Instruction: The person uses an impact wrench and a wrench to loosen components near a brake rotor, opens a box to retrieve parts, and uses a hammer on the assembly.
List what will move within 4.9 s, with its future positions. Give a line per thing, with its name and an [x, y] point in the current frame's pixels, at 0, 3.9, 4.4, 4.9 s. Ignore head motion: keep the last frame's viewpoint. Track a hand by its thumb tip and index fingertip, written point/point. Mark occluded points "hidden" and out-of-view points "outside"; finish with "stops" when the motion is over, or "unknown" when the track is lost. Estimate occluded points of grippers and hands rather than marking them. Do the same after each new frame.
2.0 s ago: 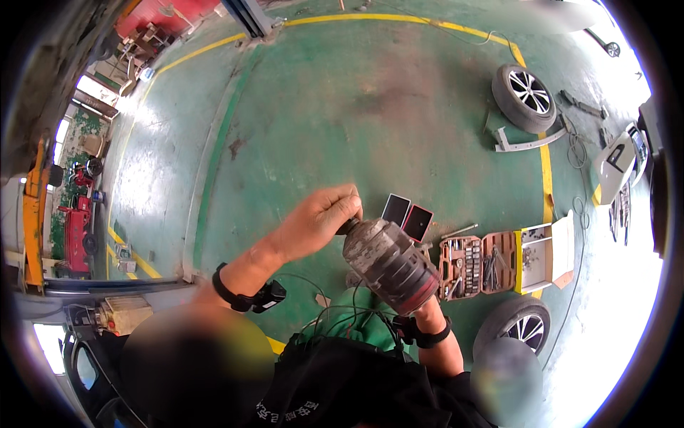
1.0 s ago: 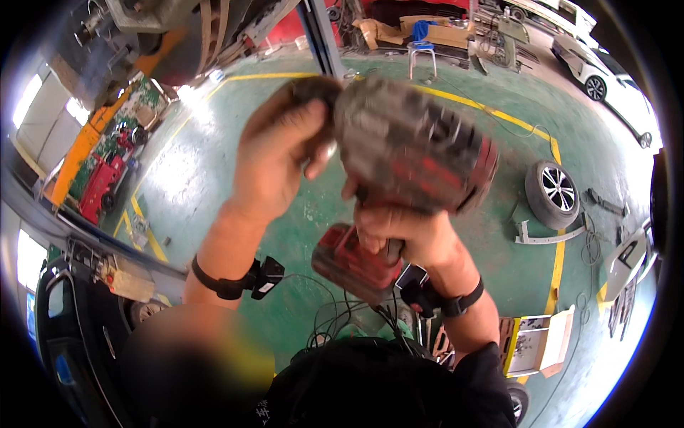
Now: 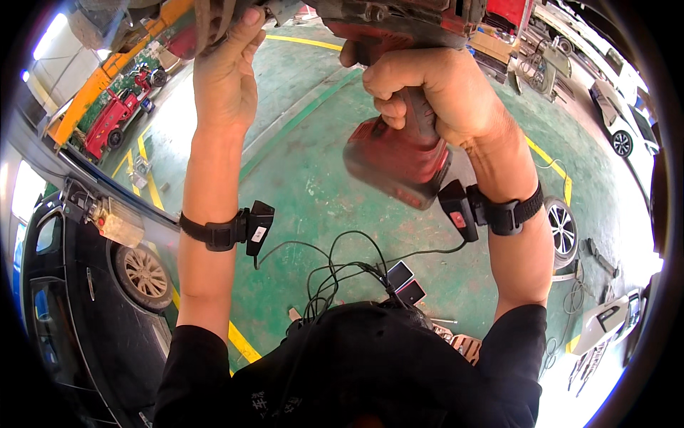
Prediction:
red and grey cordless impact wrench: [401, 70] [393, 84] [393, 84] [424, 100]
right hand: [374, 78]/[351, 58] [363, 106]/[352, 81] [359, 102]/[340, 81] [384, 130]/[364, 100]

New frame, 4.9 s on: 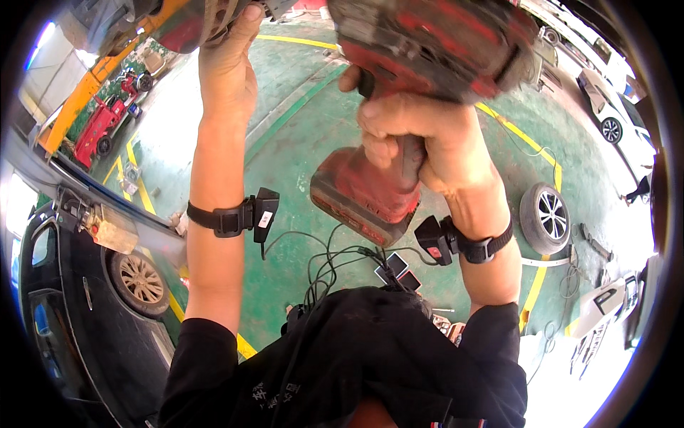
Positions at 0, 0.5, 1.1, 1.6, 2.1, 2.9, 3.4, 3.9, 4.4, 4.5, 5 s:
red and grey cordless impact wrench: [411, 86] [348, 216] [263, 249] [263, 279] [250, 290] [256, 284] [277, 298] [296, 308] [323, 308] [329, 311] [364, 349]
long steel bolt: hidden hidden hidden hidden hidden [436, 238] [423, 263] [413, 281] [405, 295] stops
left hand: [246, 18]/outside [299, 231]/[354, 151] [226, 226]/[261, 204] [230, 264]/[246, 253] [217, 281]/[233, 268] [227, 264]/[244, 259] [250, 286]/[265, 278] [269, 301]/[285, 288] [302, 300]/[314, 290] [311, 303]/[325, 293] [364, 339]/[374, 333]
right hand: [375, 114]/[356, 88] [354, 196]/[371, 161] [304, 248]/[298, 213] outside outside [434, 245]/[428, 249] [395, 316]/[391, 318] [399, 310]/[396, 310] [406, 337]/[404, 334] [400, 341]/[402, 336] [356, 352]/[372, 337]

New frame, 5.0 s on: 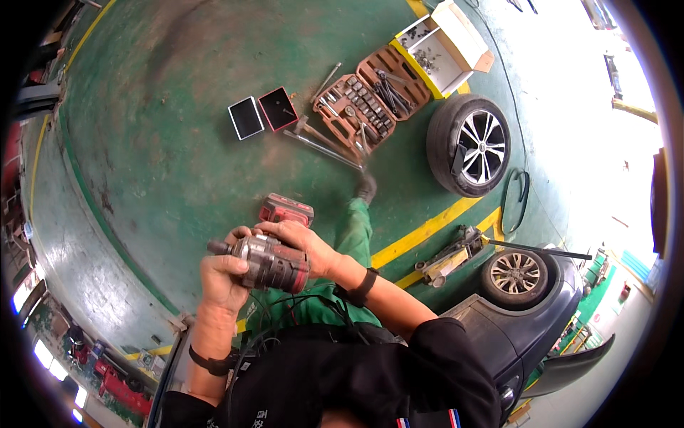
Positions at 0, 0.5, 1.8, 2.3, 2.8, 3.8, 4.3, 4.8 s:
red and grey cordless impact wrench: [270, 255] [390, 188] [404, 189] [447, 125] [441, 34] hidden hidden hidden
silver combination wrench: hidden hidden [313, 157] [257, 291] [276, 322] [90, 79] hidden hidden
left hand: [240, 263]/[248, 231] [339, 191]/[340, 187] [320, 167]/[313, 176] [273, 295]/[273, 292] [297, 334]/[293, 333] [87, 83]/[93, 79] unknown
right hand: [276, 260]/[262, 228] [386, 198]/[377, 191] [411, 180]/[405, 176] [455, 132]/[439, 124] [449, 48]/[416, 40] unknown

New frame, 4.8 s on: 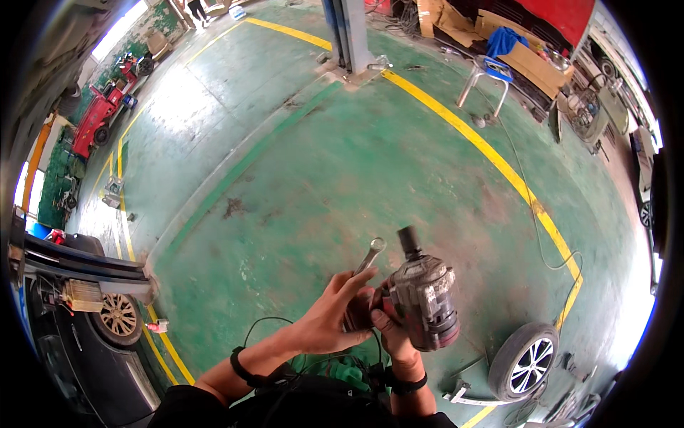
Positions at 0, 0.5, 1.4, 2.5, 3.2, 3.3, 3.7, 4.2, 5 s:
red and grey cordless impact wrench: [411, 302] [372, 182] [386, 68] [528, 2] outside outside outside outside outside
silver combination wrench: [363, 265] hidden hidden [535, 74] [537, 76] [513, 45] [521, 41] [514, 28] hidden
left hand: [368, 335]/[373, 271] [376, 216]/[385, 165] [388, 85]/[417, 84] outside unknown
right hand: [371, 313]/[376, 298] [368, 215]/[386, 171] [426, 102]/[427, 97] [528, 52]/[536, 80] [545, 59]/[548, 63] [536, 41]/[543, 48] [526, 20]/[539, 38] [524, 8]/[548, 53] unknown

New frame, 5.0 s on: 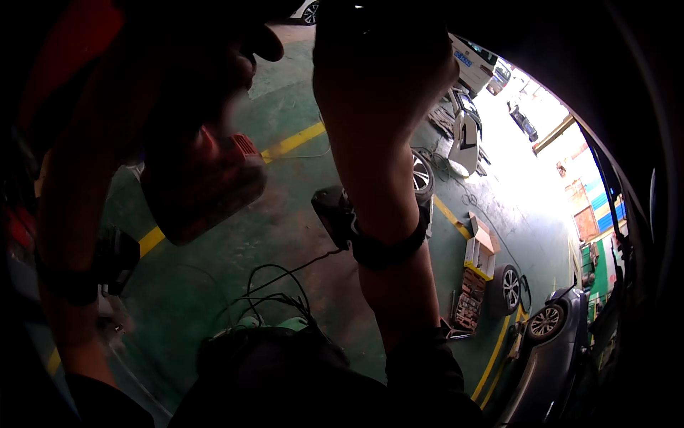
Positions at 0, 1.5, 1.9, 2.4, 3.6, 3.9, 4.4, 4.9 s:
red and grey cordless impact wrench: [203, 86] [213, 44] [209, 40] [215, 55] [208, 202] [261, 241] [332, 271] [397, 283]
silver combination wrench: hidden [361, 233] [379, 218] [409, 162] [380, 154] [380, 235] [404, 294] [439, 330]
left hand: [237, 56]/[255, 44] [258, 70]/[266, 52] [247, 72]/[258, 57] [249, 83]/[261, 71] [233, 254]/[273, 212] [279, 298]/[294, 255] [322, 303]/[333, 296] [381, 304]/[390, 299]
right hand: outside [350, 206]/[349, 198] [371, 188]/[370, 179] [409, 122]/[398, 114] [381, 105]/[329, 103] [366, 206]/[350, 205] [393, 274]/[386, 279] [437, 316]/[429, 316]

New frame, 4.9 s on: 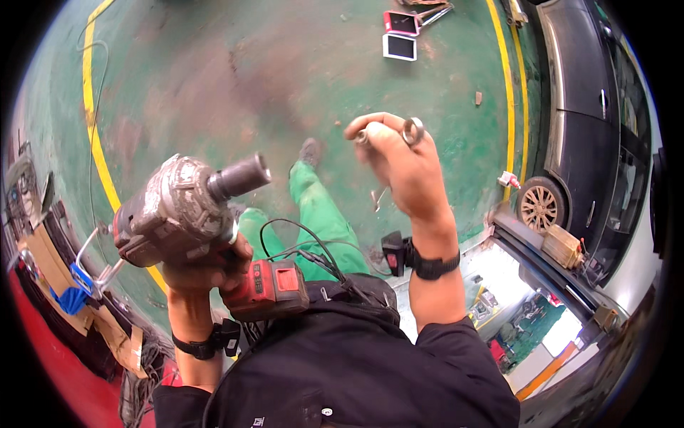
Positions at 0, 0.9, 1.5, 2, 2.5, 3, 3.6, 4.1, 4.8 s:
red and grey cordless impact wrench: [190, 225] [368, 9] [357, 60] [350, 68] [360, 54] stops
silver combination wrench: [399, 160] [469, 59] [413, 37] [400, 33] [425, 27] [502, 18] [516, 16] [522, 20] [523, 23]
long steel bolt: hidden [414, 16] [414, 16] [401, 18] outside outside outside outside outside
steel flange nut: hidden [406, 15] [406, 15] [413, 20] [422, 26] [434, 36] [457, 37] [464, 31] [466, 36]
left hand: [217, 284]/[231, 222] [392, 10]/[387, 11] [371, 60]/[367, 59] [362, 66]/[358, 66] [380, 42]/[375, 49] [463, 12]/[456, 4] [496, 15]/[487, 3] outside/[496, 4] [504, 17]/[497, 9]
right hand: [372, 127]/[354, 136] [462, 44]/[460, 49] [410, 34]/[411, 30] [397, 32]/[397, 31] [414, 25]/[411, 22] [487, 12]/[480, 4] [504, 10]/[501, 4] [509, 8]/[508, 12] [511, 11]/[509, 16]

